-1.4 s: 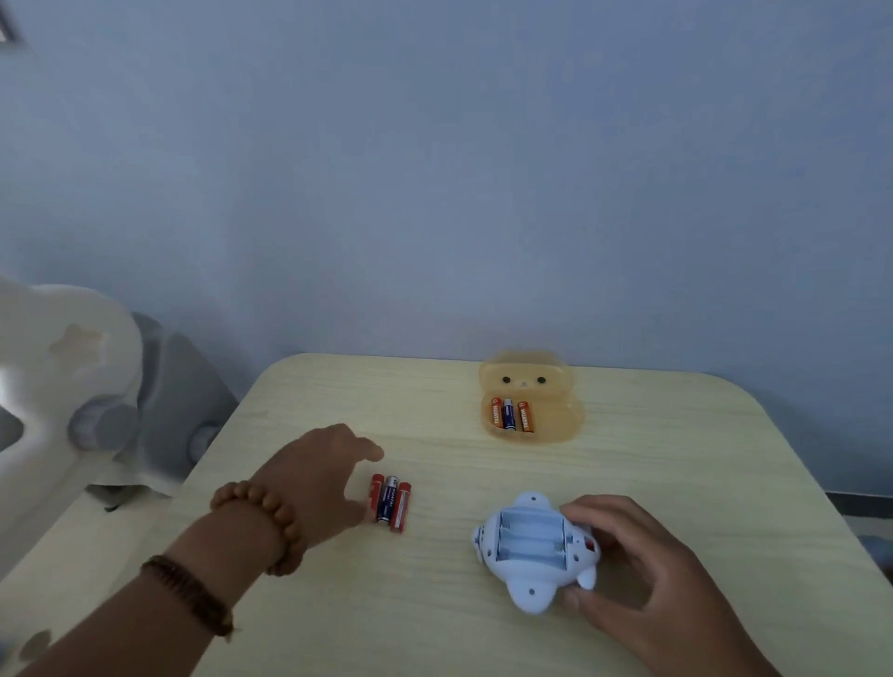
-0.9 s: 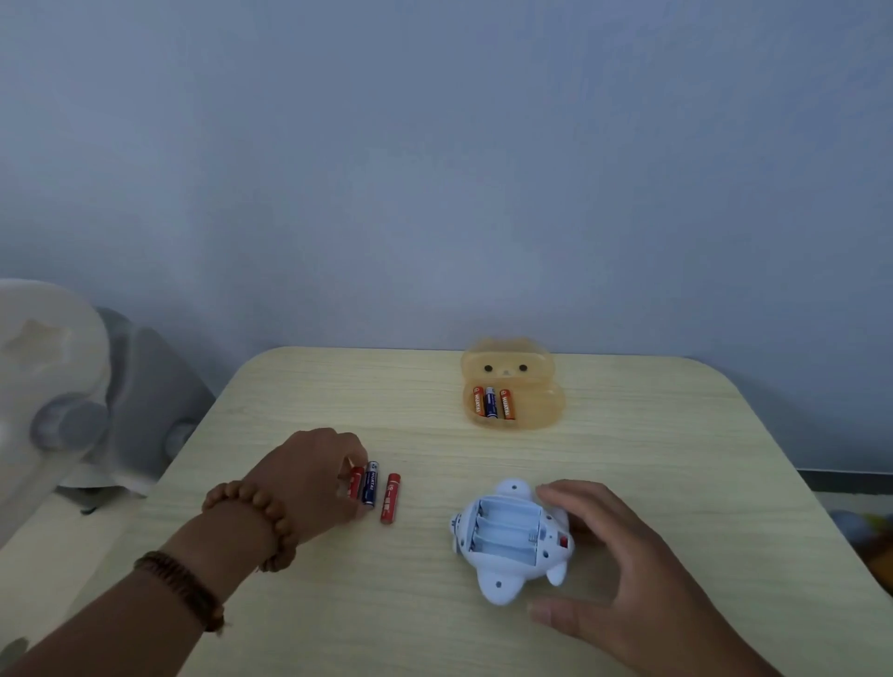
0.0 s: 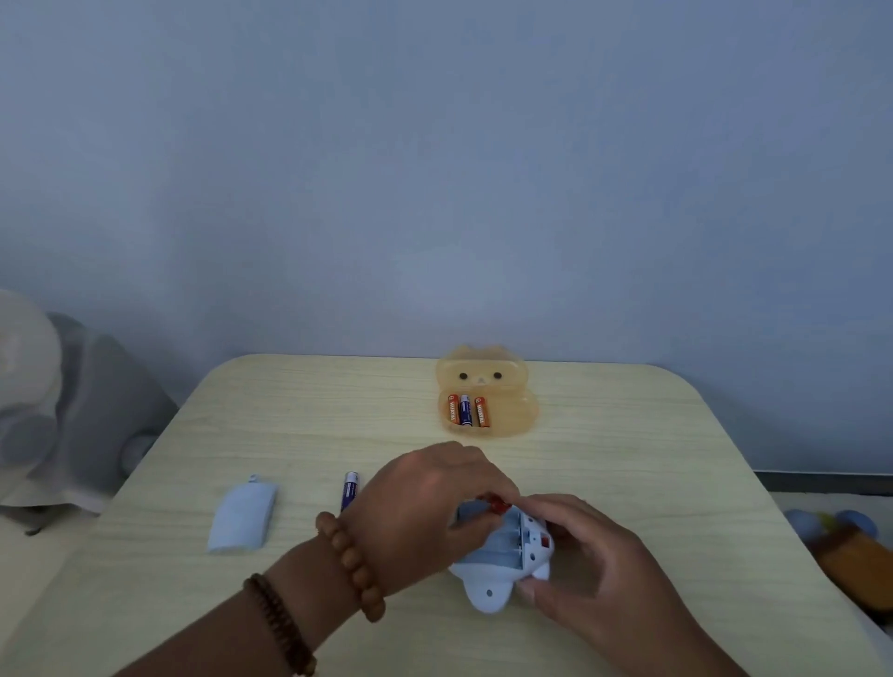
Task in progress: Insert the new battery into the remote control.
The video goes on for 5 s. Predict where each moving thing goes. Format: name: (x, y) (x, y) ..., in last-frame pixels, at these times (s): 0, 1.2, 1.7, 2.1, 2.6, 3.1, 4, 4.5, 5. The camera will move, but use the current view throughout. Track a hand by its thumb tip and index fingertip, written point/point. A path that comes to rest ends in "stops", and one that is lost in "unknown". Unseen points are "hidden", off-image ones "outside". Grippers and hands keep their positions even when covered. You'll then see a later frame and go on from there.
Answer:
red battery: (494, 504) hidden (510, 521) (494, 518) stops
blue battery: (349, 491) (349, 491) (349, 491) (349, 491) (349, 491) (332, 480) (490, 515) (497, 530) (505, 533)

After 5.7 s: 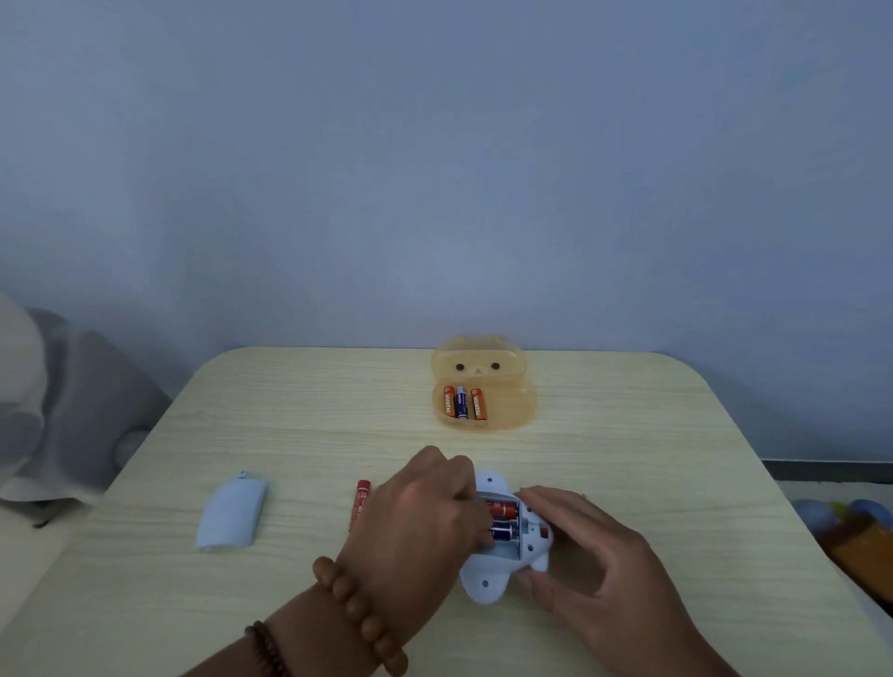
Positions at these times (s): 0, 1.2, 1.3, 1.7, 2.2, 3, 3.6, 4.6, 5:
white airplane-shaped remote control: (501, 537) (483, 537) (484, 536) (486, 535) (498, 545) (508, 542) (502, 541) (482, 538) (484, 540)
blue battery: (501, 530) (477, 541) stops
red battery: (360, 501) (357, 495) (359, 496) (432, 479) (497, 542) (483, 540) hidden (490, 560) (491, 566)
left hand: (476, 543)/(464, 549) (361, 501)/(385, 478) (364, 504)/(387, 470) (439, 496)/(451, 474) (490, 539)/(506, 538) (483, 554)/(500, 570) (490, 558)/(490, 568) (489, 560)/(474, 462) (492, 554)/(478, 478)
right hand: (519, 580)/(519, 495) (509, 587)/(509, 500) (512, 587)/(509, 501) (513, 585)/(513, 504) (512, 586)/(513, 502) (513, 584)/(510, 499) (516, 590)/(514, 501) (512, 583)/(511, 505) (511, 535)/(516, 515)

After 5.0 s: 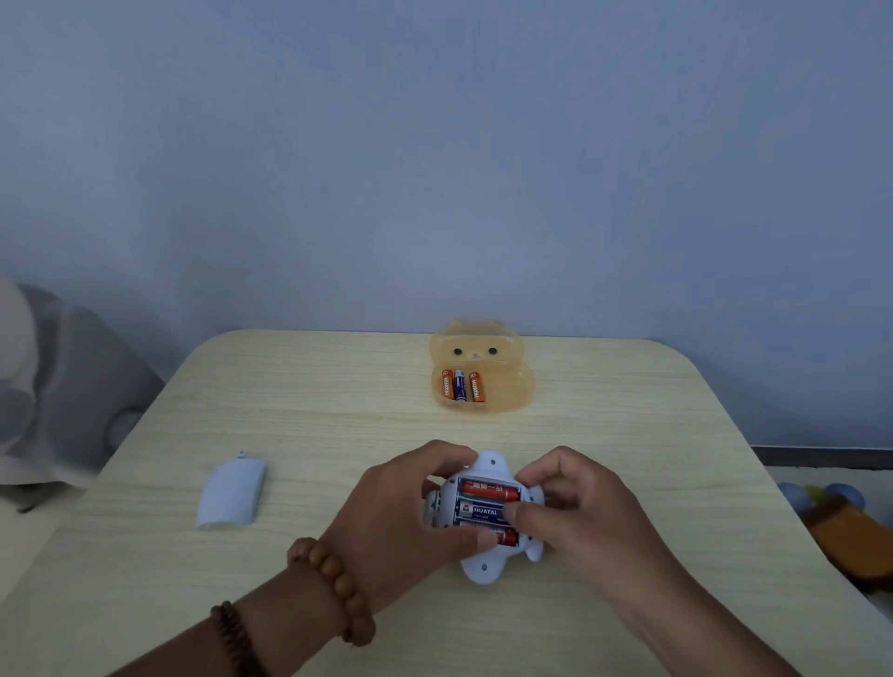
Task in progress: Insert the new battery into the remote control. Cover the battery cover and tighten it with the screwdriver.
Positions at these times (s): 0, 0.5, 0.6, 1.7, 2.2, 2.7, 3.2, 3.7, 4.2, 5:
white airplane-shaped remote control: (486, 515) (488, 526) (486, 527) (481, 531) (478, 522) (480, 521) (484, 527) (477, 530) (481, 530) (490, 534)
red battery: (497, 535) (475, 539) (475, 539) (475, 539) (475, 539) (475, 539) hidden hidden hidden hidden
white battery cover: (232, 491) (232, 491) (232, 491) (232, 491) (267, 465) (454, 466) (473, 509) (468, 511) (471, 509) (483, 509)
left hand: (494, 528)/(479, 456) (472, 486)/(465, 475) (472, 481)/(463, 475) (407, 447)/(379, 413) (270, 455)/(247, 445) (469, 492)/(475, 417) (491, 539)/(501, 469) (487, 547)/(494, 477) (491, 548)/(499, 481) (505, 540)/(507, 479)
right hand: (511, 510)/(516, 492) (501, 488)/(514, 497) (502, 487)/(511, 498) (499, 548)/(503, 496) (499, 532)/(504, 484) (496, 532)/(504, 482) (501, 536)/(499, 473) (500, 552)/(493, 479) (504, 550)/(498, 473) (521, 488)/(498, 477)

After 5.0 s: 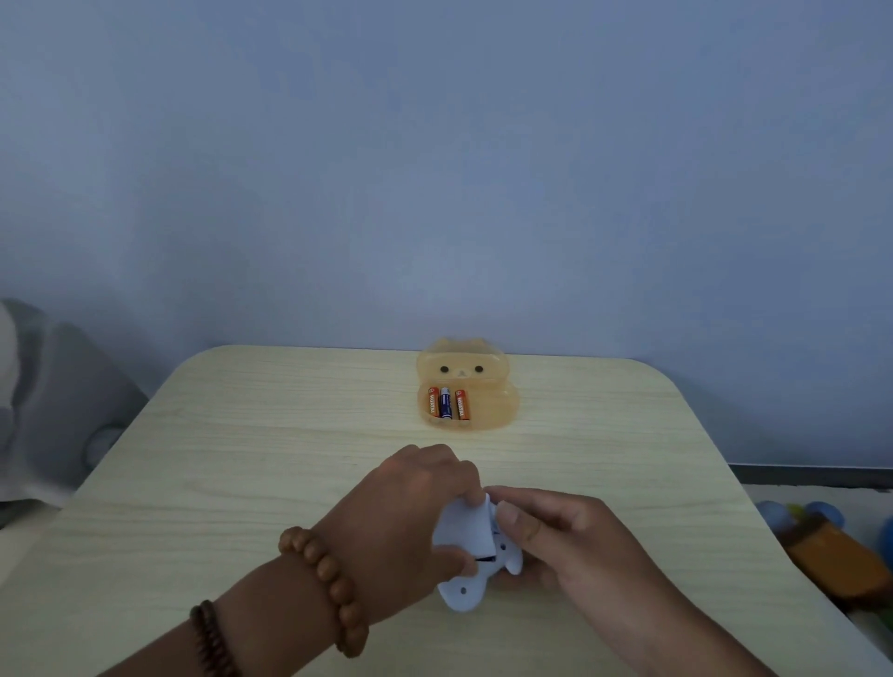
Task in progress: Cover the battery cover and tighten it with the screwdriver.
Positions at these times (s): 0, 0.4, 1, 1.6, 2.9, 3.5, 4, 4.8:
white airplane-shaped remote control: (472, 553) (470, 558) (472, 561) (472, 567) (458, 560) (446, 557) (444, 559) (452, 559)
white battery cover: (465, 528) (458, 532) (460, 544) (464, 547) (451, 549) stops
small black screwdriver: hidden hidden hidden hidden (566, 502) (597, 531) (525, 534) (498, 539)
left hand: (486, 559)/(488, 497) (479, 564)/(481, 499) (479, 586)/(484, 511) (478, 586)/(481, 520) (478, 588)/(473, 521) (479, 601)/(479, 500) stops
right hand: (502, 506)/(480, 495) (495, 546)/(485, 506) (495, 582)/(487, 507) (511, 520)/(487, 515) (498, 541)/(490, 520) (610, 545)/(617, 562) (546, 532)/(538, 543) (504, 536)/(496, 538)

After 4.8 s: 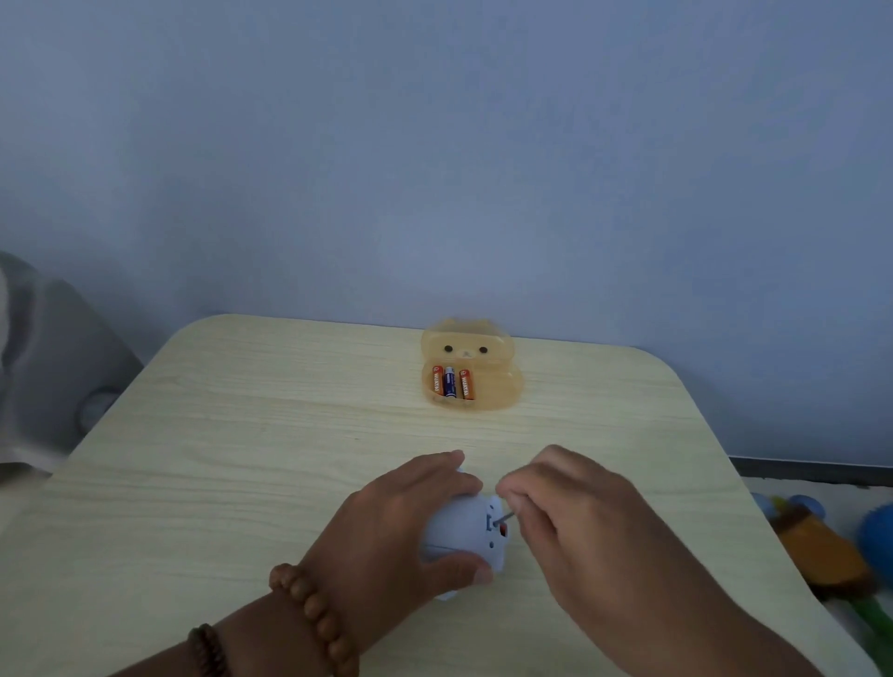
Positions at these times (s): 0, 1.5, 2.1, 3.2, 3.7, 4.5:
white airplane-shaped remote control: (459, 535) (462, 530) (461, 529) (460, 525) (456, 516) (448, 513)
small black screwdriver: (511, 515) (513, 509) (511, 508) hidden (605, 452) (610, 466)
left hand: (491, 581)/(489, 480) (493, 579)/(489, 477) (493, 573)/(487, 475) (494, 571)/(486, 472) (493, 567)/(483, 466) (480, 554)/(477, 462)
right hand: (514, 513)/(506, 515) (518, 493)/(479, 424) (526, 498)/(472, 440) (556, 549)/(513, 533) (596, 471)/(598, 471) (594, 489)/(597, 487)

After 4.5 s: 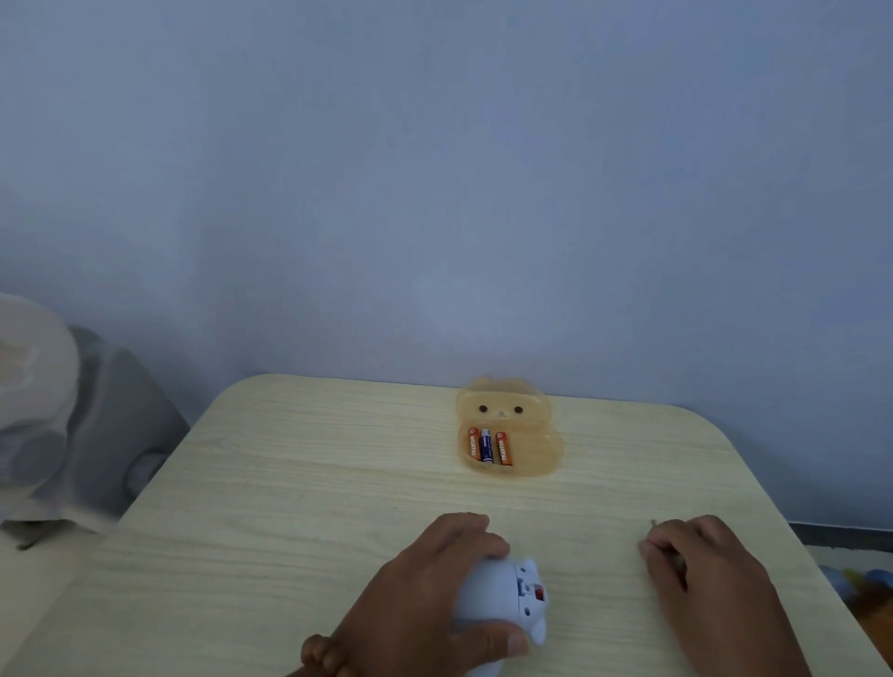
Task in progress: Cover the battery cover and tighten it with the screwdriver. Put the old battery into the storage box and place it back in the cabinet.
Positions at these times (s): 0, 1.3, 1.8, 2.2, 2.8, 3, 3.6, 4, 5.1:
white airplane-shaped remote control: (494, 600) (401, 395) stops
translucent yellow bear storage box: (508, 431) (506, 434) (509, 561) (512, 572) (522, 580) (523, 594) (520, 600) (517, 598) (495, 580)
left hand: (532, 654)/(522, 542) (414, 400)/(400, 350) (466, 673)/(458, 528) (465, 665)/(460, 620) (463, 649)/(449, 531) (467, 652)/(469, 520) (490, 656)/(488, 548) (488, 652)/(484, 556) (463, 638)/(477, 517)
right hand: (646, 568)/(650, 567) (527, 482)/(533, 472) (539, 653)/(556, 625) (536, 671)/(545, 574) (571, 516)/(551, 493) (569, 588)/(556, 560) (550, 648)/(539, 603) (541, 653)/(519, 578) (664, 535)/(663, 546)

